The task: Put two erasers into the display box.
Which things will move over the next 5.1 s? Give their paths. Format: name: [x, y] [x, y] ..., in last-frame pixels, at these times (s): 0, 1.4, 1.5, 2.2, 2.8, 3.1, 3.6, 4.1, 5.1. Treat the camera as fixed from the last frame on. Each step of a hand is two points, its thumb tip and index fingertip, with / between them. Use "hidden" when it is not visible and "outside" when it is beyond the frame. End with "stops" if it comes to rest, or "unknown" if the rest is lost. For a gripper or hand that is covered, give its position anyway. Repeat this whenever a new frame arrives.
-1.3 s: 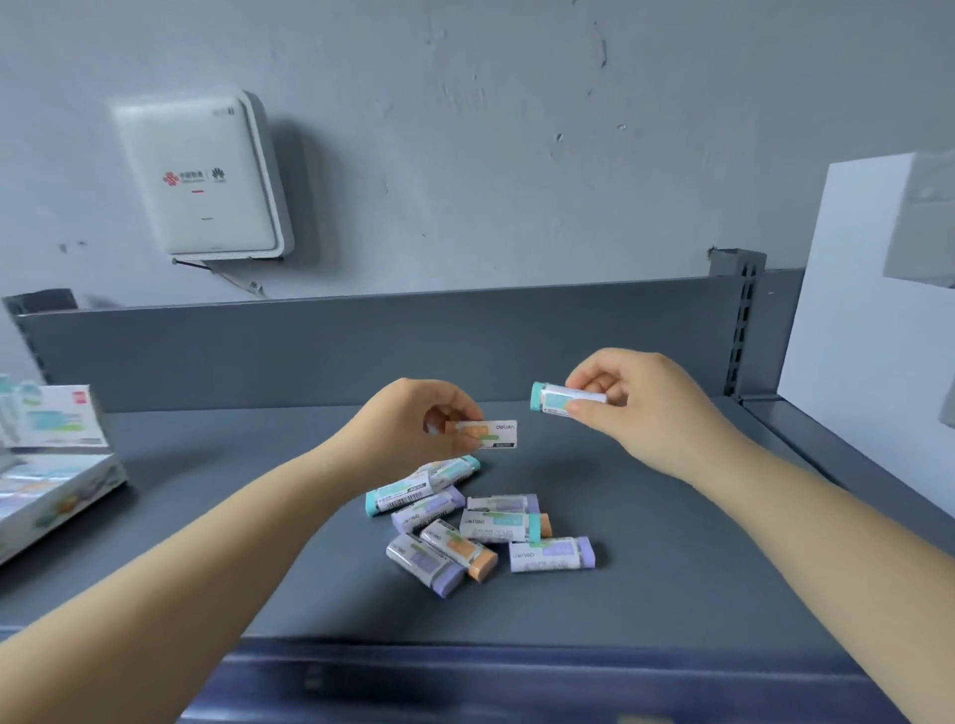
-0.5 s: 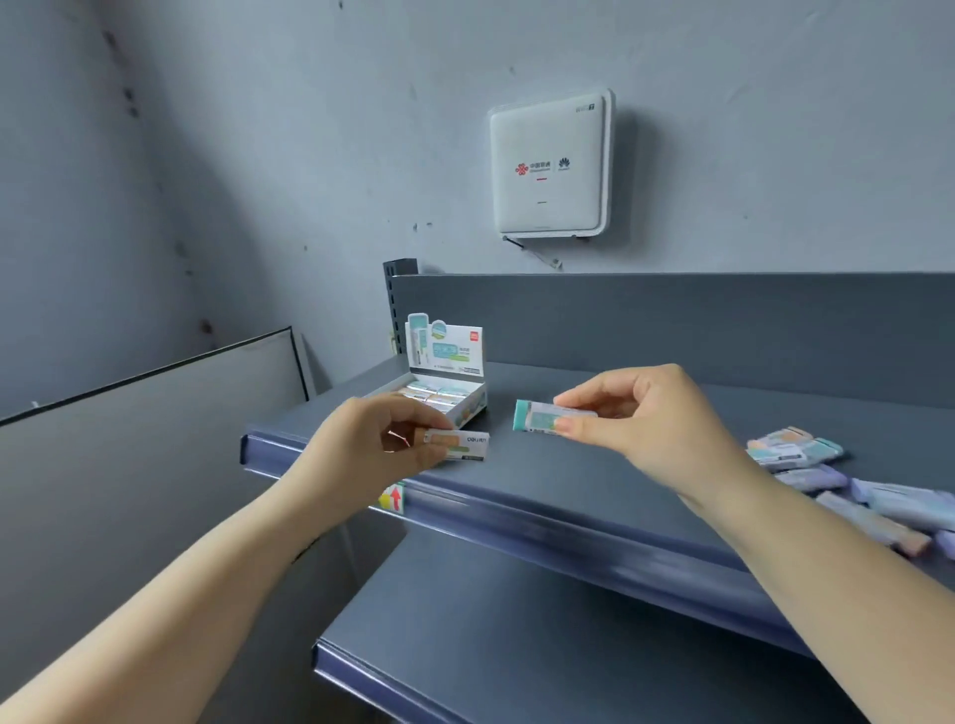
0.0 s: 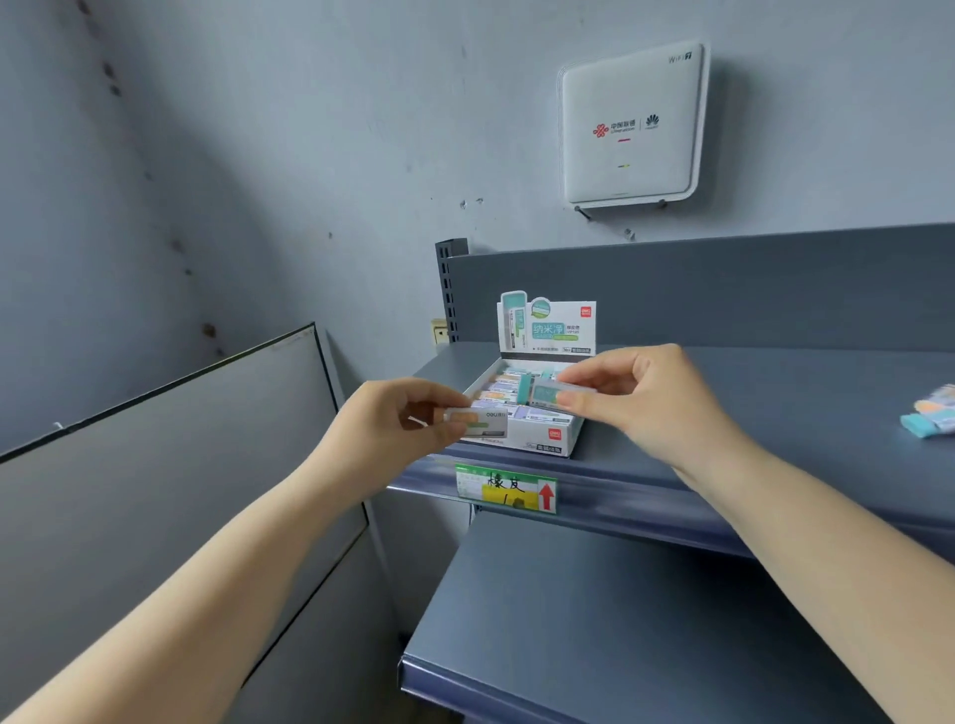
orange eraser in white sleeve: [473, 422] [493, 338] [498, 344] [515, 369] stops
teal eraser in white sleeve: [555, 394] [505, 359] [505, 362] hidden hidden hidden hidden hidden hidden
teal eraser in white sleeve: [928, 424] [928, 424] [928, 424] [928, 424] [928, 424] [928, 424] hidden hidden outside
left hand: [471, 425]/[479, 406] [495, 338]/[499, 333] [500, 343]/[503, 337] [517, 368]/[521, 360] [525, 335]/[537, 328] [625, 353]/[627, 345] outside outside outside
right hand: [552, 396]/[554, 378] [520, 359]/[526, 360] [525, 364]/[528, 363] [546, 366]/[524, 363] [573, 341]/[579, 348] [669, 379]/[680, 382] outside outside outside

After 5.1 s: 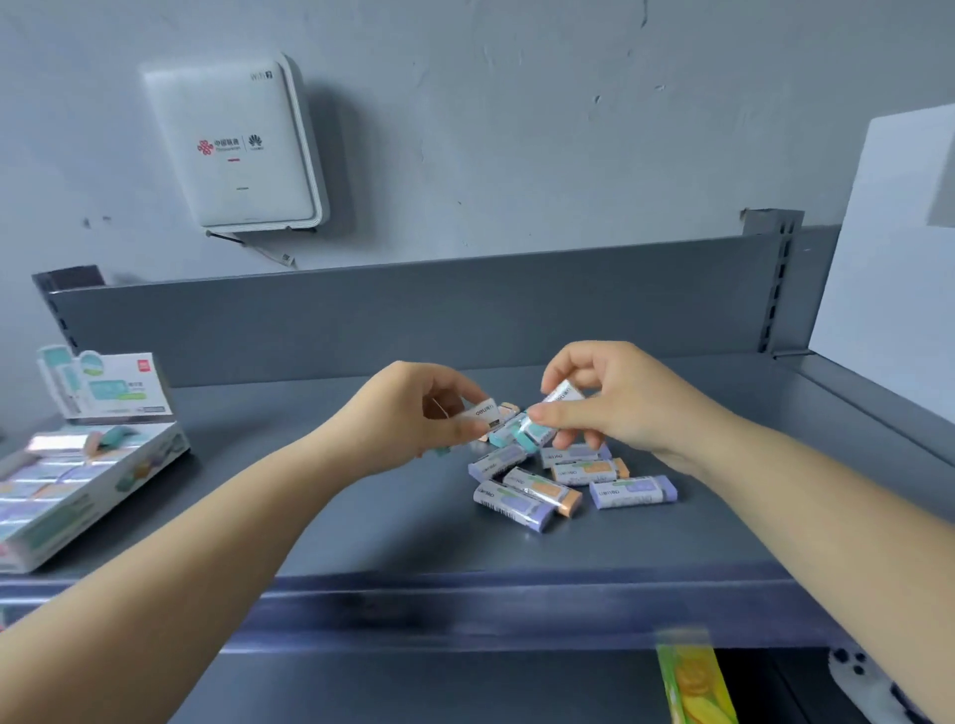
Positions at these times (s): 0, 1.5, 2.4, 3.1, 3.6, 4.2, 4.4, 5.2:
teal eraser in white sleeve: [463, 422] outside outside outside stops
teal eraser in white sleeve: [551, 412] [10, 414] outside outside outside stops
left hand: [490, 422]/[489, 410] outside outside outside outside [162, 487]/[166, 474] [286, 539]/[296, 517] [513, 512]/[528, 483]
right hand: [524, 414]/[543, 398] [19, 419]/[19, 409] outside outside [43, 432]/[42, 445] [212, 467]/[228, 468] [343, 520]/[363, 511] [620, 497]/[614, 481]

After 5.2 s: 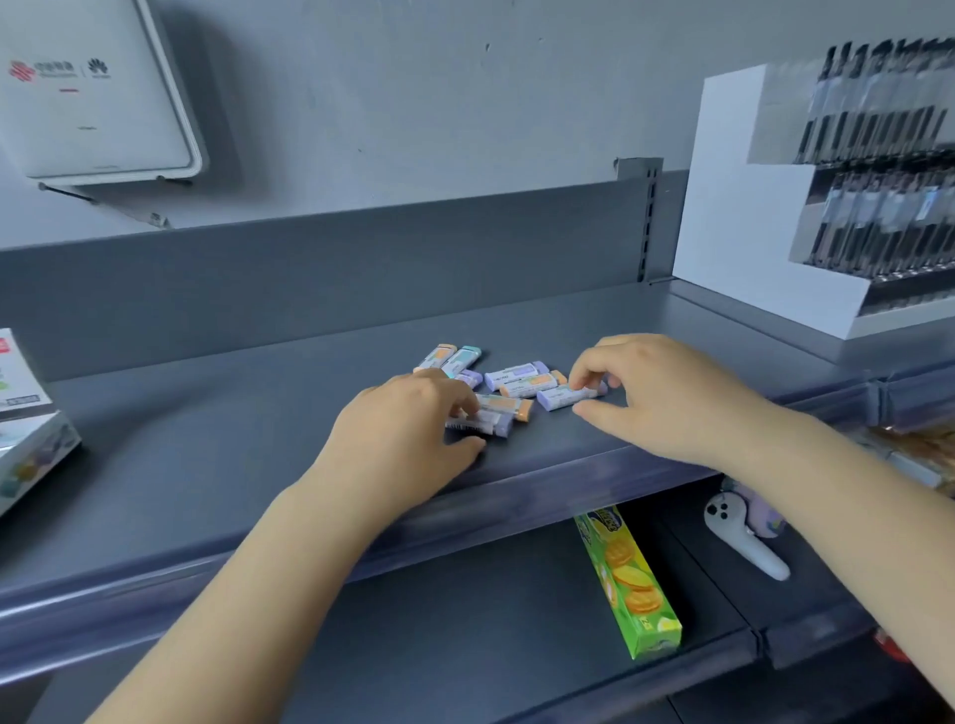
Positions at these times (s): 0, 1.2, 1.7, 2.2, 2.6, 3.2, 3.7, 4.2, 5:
purple eraser in white sleeve: [480, 422] [492, 411] [420, 369] outside outside outside outside outside outside
purple eraser in white sleeve: [570, 396] [586, 364] [567, 352] [175, 500] outside outside outside outside outside
left hand: [482, 421]/[488, 396] [492, 437]/[491, 409] [409, 382]/[421, 352] outside outside outside outside outside outside
right hand: [569, 391]/[561, 381] [558, 384]/[555, 369] [523, 370]/[545, 355] [187, 513]/[208, 470] outside outside outside outside outside

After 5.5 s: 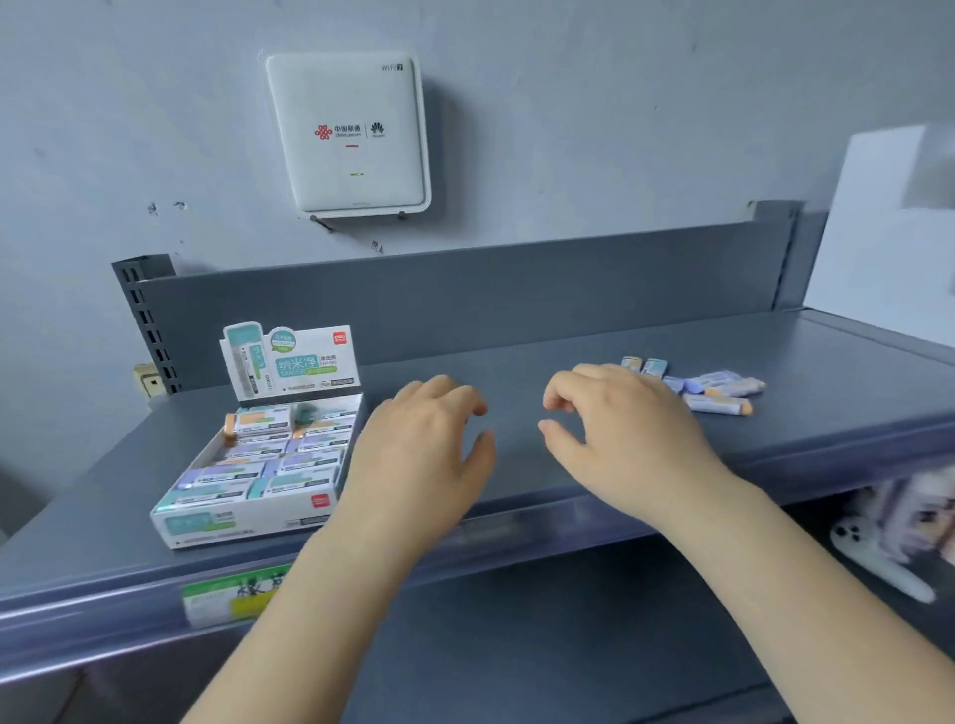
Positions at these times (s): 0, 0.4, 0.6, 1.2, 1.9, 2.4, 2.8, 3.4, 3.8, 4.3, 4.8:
orange eraser in white sleeve: [631, 364] [631, 364] [631, 364] [632, 370] [629, 365] [680, 369] [638, 424] [345, 620] [206, 645] [173, 446] [230, 423]
orange eraser in white sleeve: hidden hidden hidden [753, 382] [775, 383] [822, 343] [752, 391] [540, 538] [404, 524] [323, 404] [303, 373]
left hand: [493, 413]/[490, 390] [682, 418]/[670, 395] [699, 398]/[688, 382] [646, 361]/[624, 366] [643, 358]/[630, 350] [676, 364]/[686, 343] [632, 416]/[616, 412] [332, 618]/[301, 613] [208, 652]/[187, 633] [185, 451]/[172, 428] [237, 422]/[237, 418]
right hand: [537, 400]/[539, 394] [741, 404]/[731, 395] [774, 399]/[770, 398] [738, 385]/[733, 374] [754, 400]/[746, 387] [770, 350]/[770, 339] [702, 393]/[710, 372] [503, 527]/[527, 510] [386, 522]/[414, 511] [316, 412]/[332, 398] [293, 385]/[313, 369]

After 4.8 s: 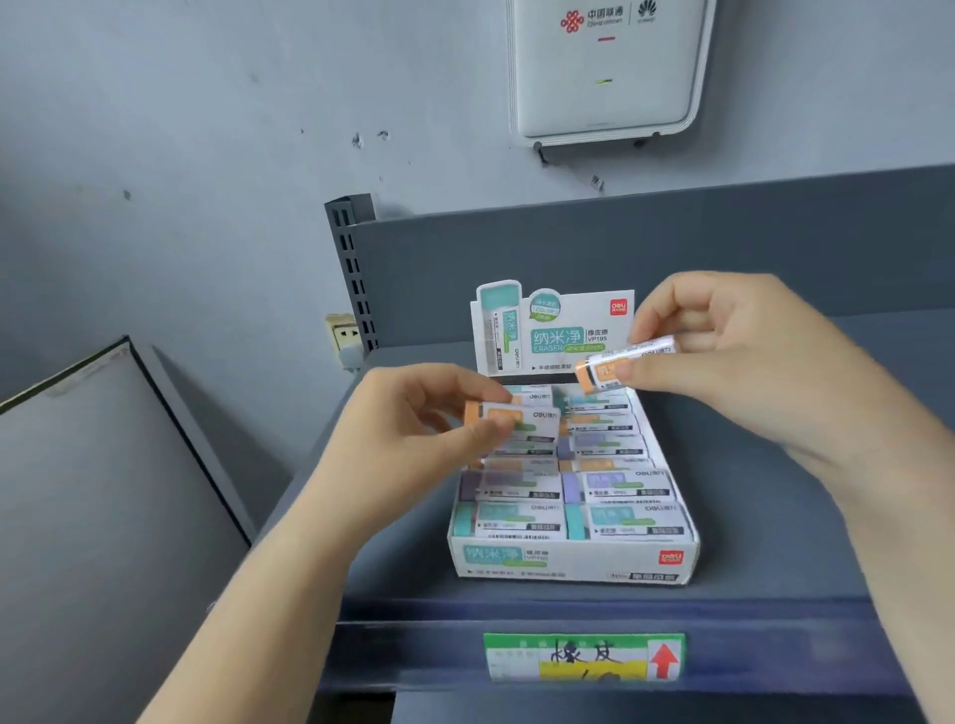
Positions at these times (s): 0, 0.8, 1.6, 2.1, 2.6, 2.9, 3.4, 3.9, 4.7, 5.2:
orange eraser in white sleeve: [512, 419] [518, 453] stops
orange eraser in white sleeve: [625, 364] [600, 401] [597, 416] stops
left hand: [516, 418]/[515, 413] [509, 445]/[533, 442] [511, 444]/[532, 445] [506, 421]/[517, 409] outside/[933, 434] outside outside outside outside outside
right hand: [599, 378]/[625, 356] [584, 406]/[593, 394] [587, 396]/[584, 400] [627, 363]/[626, 372] outside outside outside outside outside outside

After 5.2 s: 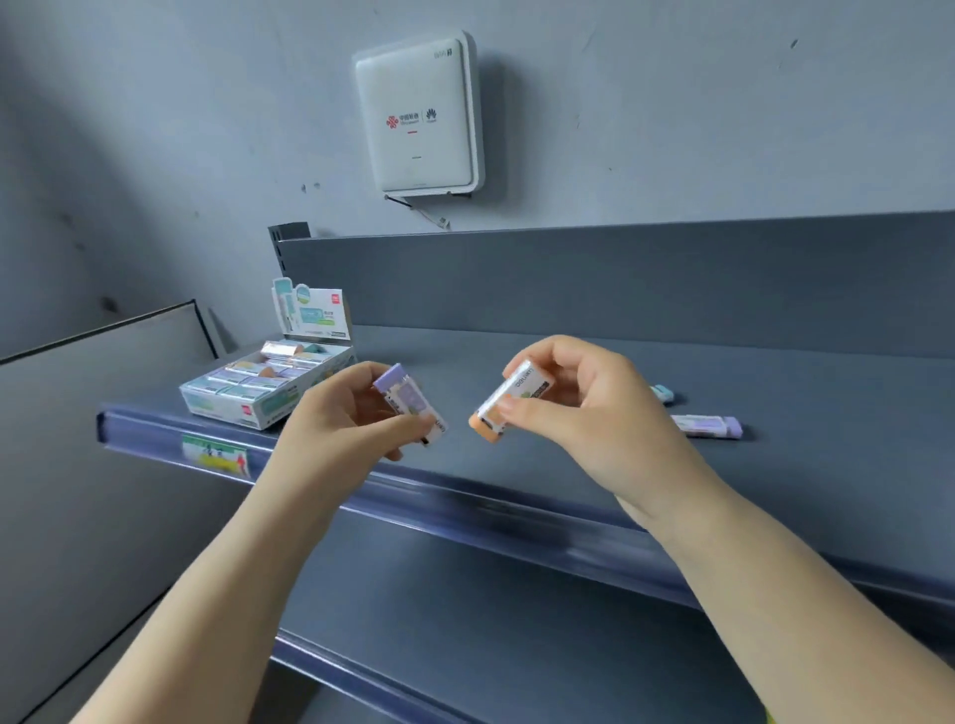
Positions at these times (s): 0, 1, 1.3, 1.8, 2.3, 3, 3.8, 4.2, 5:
purple eraser in white sleeve: [410, 403] [93, 387] [147, 347] [209, 319] [226, 343] [235, 351] [212, 352] [199, 352] hidden
orange eraser in white sleeve: [510, 400] [185, 379] [228, 350] [260, 349] [264, 365] [259, 365] [267, 373] [267, 373] hidden
left hand: [436, 423]/[428, 397] [115, 391]/[107, 383] [165, 352]/[158, 346] [236, 327]/[234, 320] [253, 352]/[258, 347] [259, 351]/[281, 351] [246, 333]/[260, 330] [341, 397]/[369, 380] [623, 420]/[622, 397]
right hand: [491, 404]/[497, 385] [177, 381]/[175, 368] [225, 352]/[218, 344] [254, 353]/[253, 345] [258, 364]/[258, 358] [253, 365]/[255, 364] [297, 339]/[291, 343] [398, 410]/[406, 414] [677, 449]/[685, 444]

